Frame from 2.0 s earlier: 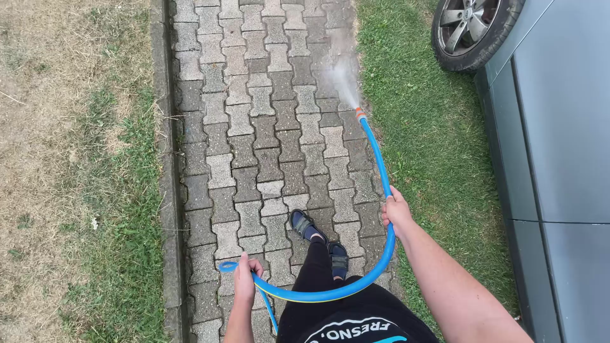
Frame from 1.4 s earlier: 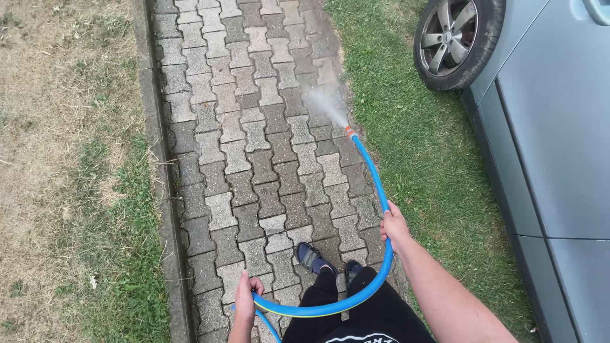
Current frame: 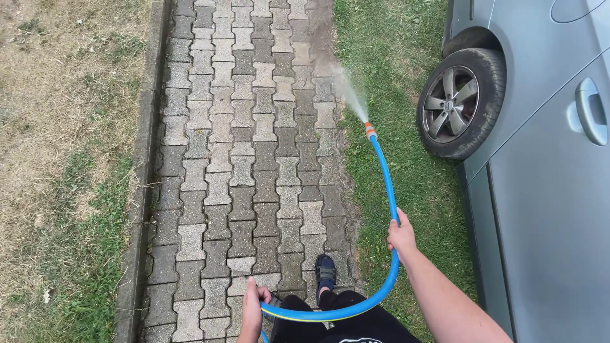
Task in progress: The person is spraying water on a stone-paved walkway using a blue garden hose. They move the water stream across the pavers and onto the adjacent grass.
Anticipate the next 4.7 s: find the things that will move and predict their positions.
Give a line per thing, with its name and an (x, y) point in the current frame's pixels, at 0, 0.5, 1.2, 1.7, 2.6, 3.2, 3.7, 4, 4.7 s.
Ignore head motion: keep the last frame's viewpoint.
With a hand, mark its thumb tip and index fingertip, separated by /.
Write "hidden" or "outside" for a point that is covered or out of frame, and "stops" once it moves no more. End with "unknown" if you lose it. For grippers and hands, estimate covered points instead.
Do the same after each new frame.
blue garden hose with orange nozzle: (374, 301) (374, 295) (368, 310) (363, 324) (337, 326) (317, 329) (290, 319) (284, 323) (271, 338)
left hand: (252, 278)/(264, 304) (252, 278)/(265, 305) (244, 292)/(259, 319) (234, 313)/(253, 339) (204, 329)/outside outside outside outside outside
right hand: (392, 221)/(398, 208) (392, 212)/(397, 199) (374, 226)/(375, 212) (358, 236)/(358, 222) (332, 240)/(333, 226) (309, 244)/(311, 231) (285, 238)/(287, 223) (275, 245)/(276, 231) (262, 267)/(262, 253)

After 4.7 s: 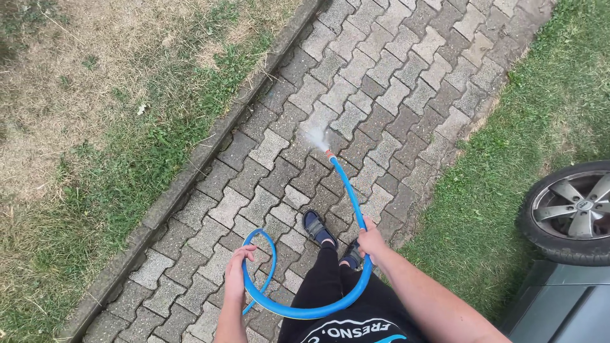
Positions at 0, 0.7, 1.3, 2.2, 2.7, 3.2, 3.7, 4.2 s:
blue garden hose with orange nozzle: (353, 296) (342, 288) (335, 275) (324, 252) (327, 232) (331, 202) (347, 159) (371, 139)
left hand: (243, 255)/(252, 263) (238, 263)/(244, 257) (233, 258)/(236, 251) (225, 247)/(228, 237) (233, 231)/(243, 230) (271, 208)/(273, 227) (304, 178)/(297, 190) (332, 167)/(315, 173)
right hand: (362, 230)/(364, 217) (356, 220)/(361, 204) (346, 204)/(350, 189) (341, 187)/(349, 170) (347, 175)/(355, 159) (346, 146)/(351, 130) (360, 114)/(368, 100) (377, 107)/(383, 95)

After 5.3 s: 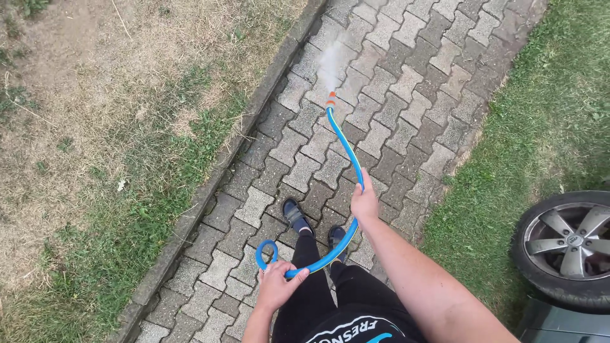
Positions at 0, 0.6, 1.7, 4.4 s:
blue garden hose with orange nozzle: (347, 238) (317, 203) (304, 181) (326, 199)
left hand: (308, 272)/(297, 279) (276, 240)/(273, 240) (259, 214)/(258, 223) (140, 181)/(139, 181)
right hand: (360, 185)/(365, 169) (334, 149)/(341, 134) (329, 129)/(340, 115) (402, 179)/(408, 173)

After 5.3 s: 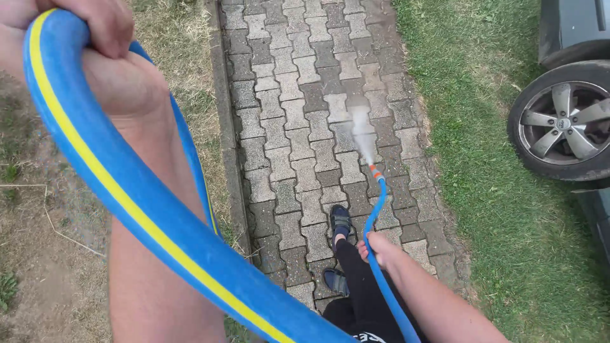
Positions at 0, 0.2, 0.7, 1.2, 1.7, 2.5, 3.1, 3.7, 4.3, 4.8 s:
blue garden hose with orange nozzle: (257, 300) (346, 252) (332, 279) (323, 248) (275, 222) (242, 196) (290, 160) (278, 176) (311, 159) (336, 148)
left hand: outside/(107, 45) (184, 25)/(203, 61) (228, 139)/(234, 158) (242, 149)/(243, 160) (194, 126)/(201, 139) (171, 109)/(176, 118) (172, 91)/(181, 111) (192, 82)/(199, 101) (238, 64)/(243, 86) (270, 56)/(271, 76)
right hand: (364, 237)/(363, 241) (357, 224)/(353, 224) (361, 216)/(362, 220) (356, 193)/(354, 197) (320, 174)/(317, 180) (297, 146)/(292, 151) (304, 144)/(306, 141) (320, 148)/(317, 143) (352, 129)/(359, 124) (374, 121)/(382, 120)

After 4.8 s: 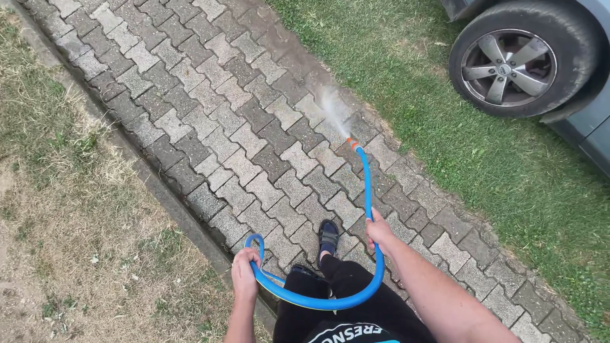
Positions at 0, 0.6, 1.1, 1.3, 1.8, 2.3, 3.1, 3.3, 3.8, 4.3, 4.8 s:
blue garden hose with orange nozzle: (360, 297) (359, 288) (338, 268) (327, 262) (306, 243) (319, 231) (384, 193) (382, 174) (379, 164) (375, 175) (367, 200)
left hand: (242, 253)/(255, 271) (247, 239)/(258, 258) (227, 223)/(239, 242) (218, 215)/(229, 235) (202, 203)/(214, 222) (215, 190)/(224, 209) (272, 168)/(283, 187) (274, 167)/(284, 183) (278, 185)/(285, 200) (278, 203)/(285, 219) (294, 242)/(292, 255)
right hand: (368, 220)/(372, 208) (369, 208)/(372, 197) (352, 191)/(358, 180) (343, 186)/(349, 175) (324, 170)/(334, 159) (338, 165)/(344, 156) (386, 138)/(388, 135) (375, 118)/(378, 114) (363, 108)/(364, 103) (356, 114)/(357, 106) (351, 145)/(352, 135)

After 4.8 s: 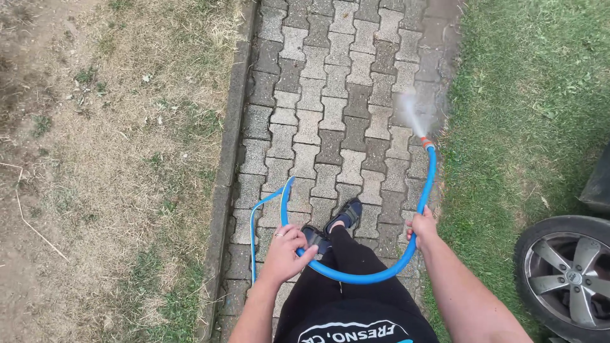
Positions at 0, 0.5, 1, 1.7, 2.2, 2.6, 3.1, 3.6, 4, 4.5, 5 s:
blue garden hose with orange nozzle: (393, 272) (371, 273) (358, 287) (358, 295) (357, 294) (353, 288) (351, 285) (340, 286) (329, 288) (319, 269) (320, 233)
left hand: (318, 248)/(305, 253) (306, 298)/(288, 281) (280, 281)/(270, 290) (281, 276)/(271, 289) (280, 275)/(274, 287) (278, 275)/(275, 286) (276, 279)/(272, 289) (268, 290)/(266, 302) (261, 301)/(260, 313) (253, 297)/(257, 309) (261, 269)/(264, 281)
right hand: (417, 214)/(425, 207) (400, 208)/(404, 193) (383, 227)/(379, 213) (382, 236)/(378, 227) (375, 231)/(381, 217) (374, 220)/(379, 206) (367, 214)/(373, 198) (351, 211)/(357, 192) (332, 209)/(330, 190) (312, 192)/(307, 175) (304, 159)/(305, 143)

